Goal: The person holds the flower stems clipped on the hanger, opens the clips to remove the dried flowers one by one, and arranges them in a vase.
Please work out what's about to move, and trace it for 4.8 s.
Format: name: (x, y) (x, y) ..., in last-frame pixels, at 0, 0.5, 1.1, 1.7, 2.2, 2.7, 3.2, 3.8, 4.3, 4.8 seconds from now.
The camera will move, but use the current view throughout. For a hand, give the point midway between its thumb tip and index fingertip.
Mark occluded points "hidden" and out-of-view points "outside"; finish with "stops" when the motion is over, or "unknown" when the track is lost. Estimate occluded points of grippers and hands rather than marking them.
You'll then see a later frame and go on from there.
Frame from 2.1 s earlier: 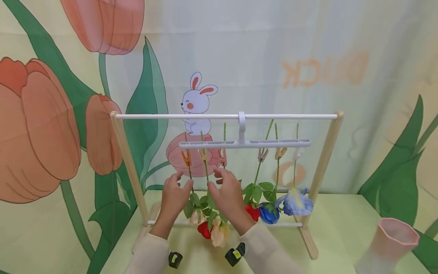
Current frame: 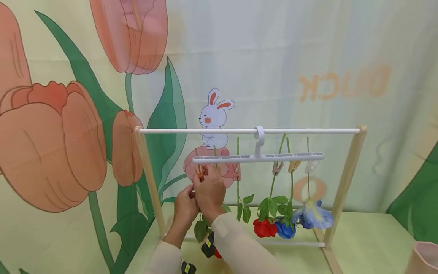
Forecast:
small peach rose with dark stem: (201, 225) (201, 227) (201, 223) (197, 215) (200, 195) (177, 208) (186, 207) (215, 190) (270, 163) (351, 163)
red rose with leafy stem: (217, 252) (217, 252) (217, 252) (217, 252) (217, 252) (217, 252) (217, 252) (217, 252) (217, 252) (231, 211)
left hand: (203, 186) (203, 187) (199, 186) (198, 185) (204, 191) (216, 198) (227, 201) (232, 201) (220, 186) (226, 185)
right hand: (200, 166) (201, 167) (202, 168) (208, 170) (220, 177) (224, 196) (230, 200) (246, 194) (292, 189) (358, 195)

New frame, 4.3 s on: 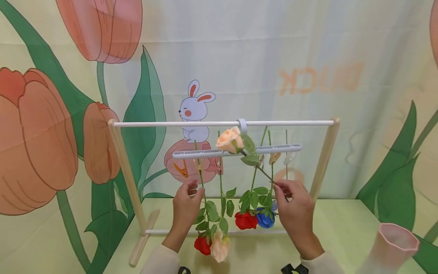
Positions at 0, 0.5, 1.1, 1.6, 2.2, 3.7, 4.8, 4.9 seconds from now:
small peach rose with dark stem: (249, 156) (324, 154) (385, 157) (404, 174) (361, 194) stops
red rose with leafy stem: (203, 207) (215, 205) (212, 204) (208, 205) (204, 206) (204, 206) (188, 225) (187, 225)
right hand: (272, 181) (331, 184) (380, 188) (389, 209) (383, 204) (226, 174) (198, 161) (198, 161)

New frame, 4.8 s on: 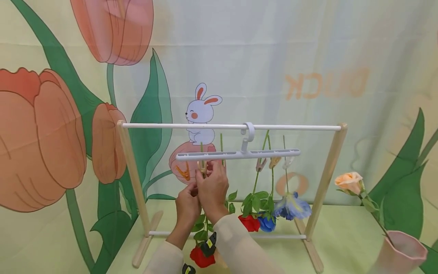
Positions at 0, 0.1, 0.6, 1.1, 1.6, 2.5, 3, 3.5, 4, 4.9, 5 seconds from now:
red rose with leafy stem: (203, 225) (203, 225) (202, 226) (203, 228) (202, 232) (201, 235) (201, 234) (203, 211) (174, 225) (187, 213) (188, 207)
left hand: (204, 182) (204, 182) (204, 183) (204, 183) (206, 192) (208, 200) (209, 204) (208, 205) (217, 206) (234, 206) (237, 205)
right hand: (204, 163) (203, 163) (203, 164) (204, 164) (201, 162) (205, 168) (210, 170) (226, 179) (227, 204) (240, 204) (243, 203)

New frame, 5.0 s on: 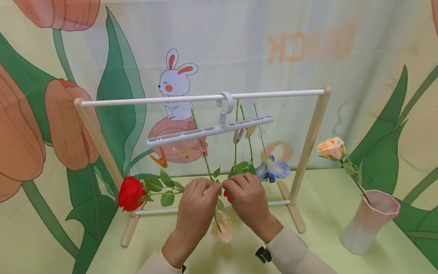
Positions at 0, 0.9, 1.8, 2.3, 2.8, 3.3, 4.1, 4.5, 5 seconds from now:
red rose with leafy stem: (168, 190) (211, 166) (270, 147) (299, 139) (344, 127) (394, 120) (415, 141) (367, 181) (367, 178)
large peach rose with leafy stem: (218, 199) (218, 199) (215, 190) (213, 188) (212, 188) stops
left hand: (219, 184) (226, 188) (213, 168) stops
right hand: (225, 180) (250, 174) (294, 169) (314, 167) (346, 164) (370, 164) (380, 182) (389, 184) (347, 178)

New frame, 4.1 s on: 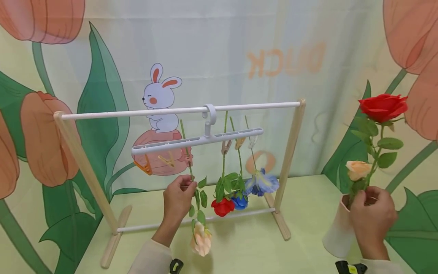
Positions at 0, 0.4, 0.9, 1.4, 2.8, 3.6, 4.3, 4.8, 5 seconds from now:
red rose with leafy stem: (379, 146) (341, 184) stops
large peach rose with leafy stem: (197, 201) (197, 201) (197, 201) (196, 201) (197, 203) (196, 211) (195, 212) (191, 214) (191, 216)
left hand: (197, 177) (197, 177) (197, 176) (196, 177) (197, 177) (195, 177) (194, 179) (192, 182) (192, 185)
right hand: (355, 185) (362, 187) (325, 182) (281, 178) (198, 156) (186, 153) stops

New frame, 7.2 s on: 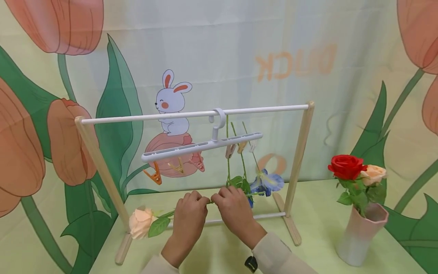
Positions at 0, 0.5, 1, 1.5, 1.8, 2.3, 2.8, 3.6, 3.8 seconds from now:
large peach rose with leafy stem: (168, 215) (173, 210) (201, 202) (243, 169) (277, 151) (356, 129) (398, 139) (413, 195) (421, 195)
left hand: (207, 198) (213, 200) (219, 211) (218, 187) (220, 182) (225, 175) (231, 167) stops
right hand: (216, 195) (222, 193) (236, 193) (274, 182) (302, 173) (350, 165) (374, 174) (391, 189) (408, 181)

